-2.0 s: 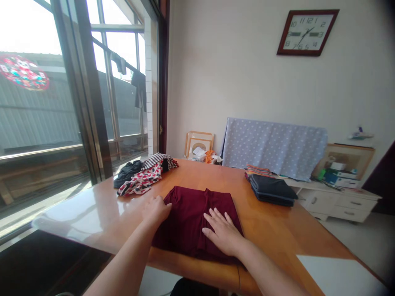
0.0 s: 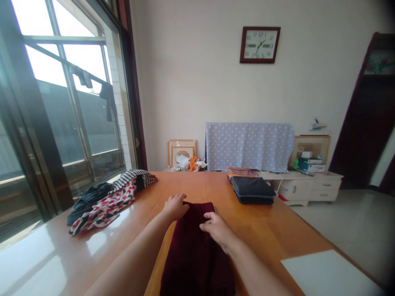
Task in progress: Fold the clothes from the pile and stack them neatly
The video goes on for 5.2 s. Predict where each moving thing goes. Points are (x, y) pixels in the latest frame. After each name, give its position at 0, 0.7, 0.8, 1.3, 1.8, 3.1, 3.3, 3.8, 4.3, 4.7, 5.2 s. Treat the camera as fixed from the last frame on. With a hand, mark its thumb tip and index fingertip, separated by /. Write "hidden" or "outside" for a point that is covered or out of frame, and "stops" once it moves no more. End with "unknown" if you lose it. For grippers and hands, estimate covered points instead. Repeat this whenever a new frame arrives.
maroon garment: (196, 250) (198, 240) (198, 242) (200, 244) (199, 248) (198, 249) (198, 249) (199, 242) (197, 239) (198, 237) (197, 235)
left hand: (186, 207)/(187, 199) (199, 201)/(200, 198) (200, 203)/(200, 200) (200, 204)/(199, 200) (179, 206)/(180, 204) (192, 220)/(192, 218) (196, 225)/(195, 217) (196, 227)/(195, 218) (184, 215)/(183, 210) (177, 207)/(175, 205) (175, 205)/(174, 205)
right hand: (202, 226)/(203, 216) (212, 223)/(213, 206) (214, 223)/(215, 207) (218, 221)/(217, 208) (218, 221)/(215, 215) (221, 254)/(216, 258) (214, 225)/(209, 226) (198, 208)/(197, 205) (187, 214)/(194, 208) (183, 210)/(189, 209) (183, 206)/(188, 207)

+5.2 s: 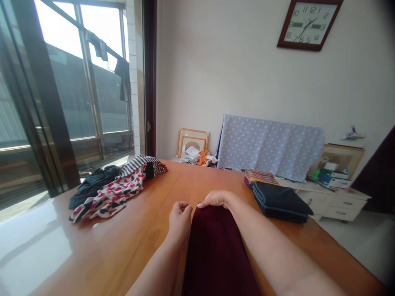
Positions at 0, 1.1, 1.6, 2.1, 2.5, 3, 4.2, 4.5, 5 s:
maroon garment: (216, 249) (218, 253) (219, 255) (218, 260) (219, 261) (220, 267) (223, 273) stops
left hand: (191, 207)/(189, 205) (208, 218)/(211, 210) (222, 237)/(216, 216) (226, 245)/(216, 216) (224, 242)/(213, 213) unknown
right hand: (199, 209)/(205, 211) (222, 211)/(221, 210) (224, 210)/(227, 210) (233, 217)/(238, 222) (236, 212)/(239, 216) (236, 232)/(244, 237) outside (267, 294)/(260, 292) (240, 287)/(233, 251)

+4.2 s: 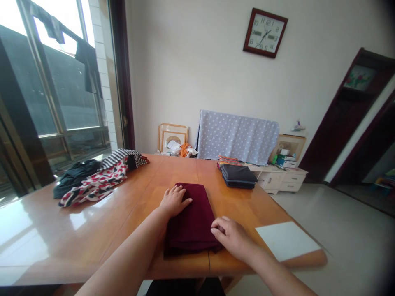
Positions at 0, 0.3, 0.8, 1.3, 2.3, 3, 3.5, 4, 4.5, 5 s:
maroon garment: (192, 217) (192, 217) (192, 217) (192, 217) (192, 211) (195, 218) (192, 230) stops
left hand: (191, 199)/(187, 190) (180, 193)/(181, 190) (193, 214)/(191, 200) (191, 204)/(194, 202) (200, 213)/(204, 204) (201, 226)/(204, 208) (177, 234)/(177, 229) (165, 230)/(169, 232) (172, 220)/(166, 235) (179, 204)/(181, 205)
right hand: (216, 231)/(215, 232) (215, 219)/(213, 221) (202, 221)/(200, 206) (204, 196)/(202, 190) (191, 191)/(191, 189) (198, 191)/(192, 185) (200, 224)/(191, 214) (200, 252)/(187, 240) (196, 260)/(188, 247) (213, 202)/(208, 198)

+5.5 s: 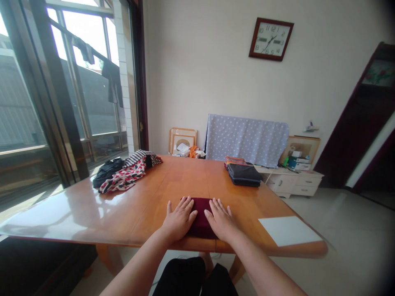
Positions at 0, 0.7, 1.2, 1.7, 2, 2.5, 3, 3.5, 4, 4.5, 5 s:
left hand: (196, 213)/(196, 202) (179, 204)/(179, 204) (187, 202)/(188, 198) (187, 195)/(186, 198) (187, 201)/(185, 198) (205, 213)/(204, 203) (209, 218)/(202, 201) (210, 225)/(202, 201) (210, 227)/(203, 202) (210, 226)/(203, 202) (195, 227)/(197, 220)

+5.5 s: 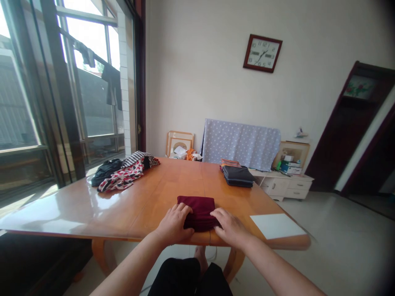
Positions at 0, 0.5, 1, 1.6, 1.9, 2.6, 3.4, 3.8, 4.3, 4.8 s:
maroon garment: (197, 213) (198, 209) (204, 208) stops
left hand: (190, 231)/(193, 215) (194, 227)/(194, 207) (195, 194)/(194, 185) (189, 191)/(188, 191) (191, 197)/(191, 195) (196, 194)/(198, 194) (206, 210)/(205, 195) (207, 210)/(205, 196) (207, 212)/(205, 197) (183, 199)/(182, 200)
right hand: (220, 227)/(210, 216) (215, 211)/(210, 204) (220, 193)/(219, 192) (221, 194)/(219, 194) (217, 202)/(215, 201) (216, 195)/(211, 194) (206, 204)/(206, 194) (228, 193)/(222, 193) (212, 200)/(209, 194) (203, 202)/(202, 195)

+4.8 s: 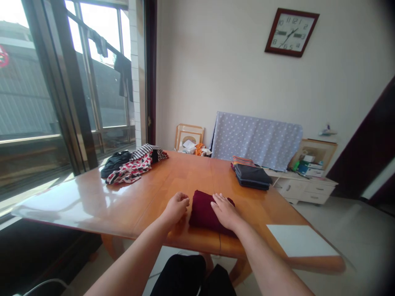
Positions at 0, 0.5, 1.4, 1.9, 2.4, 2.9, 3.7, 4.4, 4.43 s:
left hand: (191, 199)/(190, 200) (204, 213)/(201, 211) (203, 212)/(197, 212) (197, 212)/(193, 211) (212, 199)/(214, 196) unknown
right hand: (213, 203)/(212, 195) (212, 203)/(213, 195) (212, 203)/(213, 195) (212, 203)/(213, 195) (239, 195)/(236, 192) (241, 212)/(242, 222) (238, 219)/(239, 222) (233, 210)/(231, 200) (230, 211)/(228, 201)

